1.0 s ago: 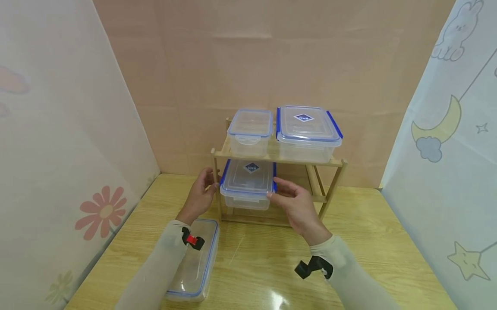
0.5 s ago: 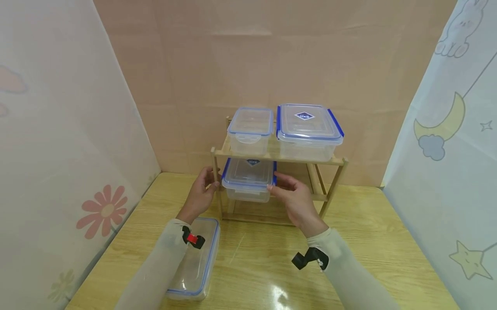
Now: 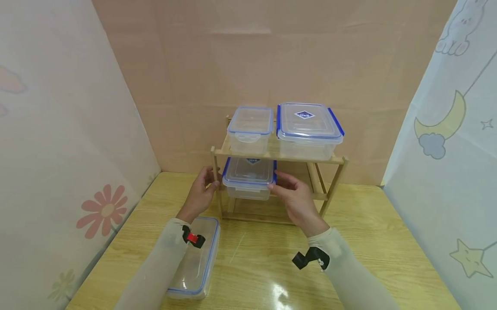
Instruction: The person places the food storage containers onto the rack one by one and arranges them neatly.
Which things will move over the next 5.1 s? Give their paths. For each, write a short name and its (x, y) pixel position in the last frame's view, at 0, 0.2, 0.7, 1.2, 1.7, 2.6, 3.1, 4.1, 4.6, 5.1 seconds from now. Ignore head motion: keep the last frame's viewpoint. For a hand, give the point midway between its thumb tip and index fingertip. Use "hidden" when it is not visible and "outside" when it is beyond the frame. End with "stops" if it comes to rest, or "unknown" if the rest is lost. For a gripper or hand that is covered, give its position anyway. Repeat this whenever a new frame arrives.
right hand: (276, 180) (278, 183) (276, 200) (258, 222) (238, 245) (216, 269) (207, 276) (206, 274) (213, 272) (221, 272)

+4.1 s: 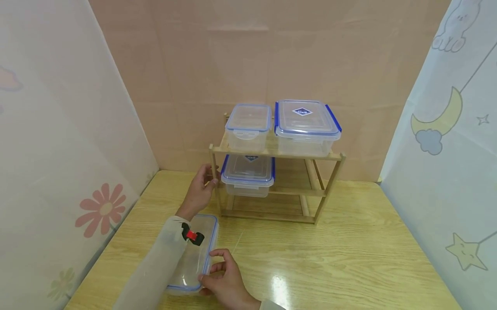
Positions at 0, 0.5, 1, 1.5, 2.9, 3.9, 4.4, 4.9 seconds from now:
long clear food container with light blue rim: (192, 255) (195, 253) (201, 251) (210, 250) (244, 252) (292, 233) (308, 212) (306, 198)
right hand: (206, 271) (212, 269) (220, 268) (231, 266) (271, 273) (329, 256) (345, 234) (338, 214)

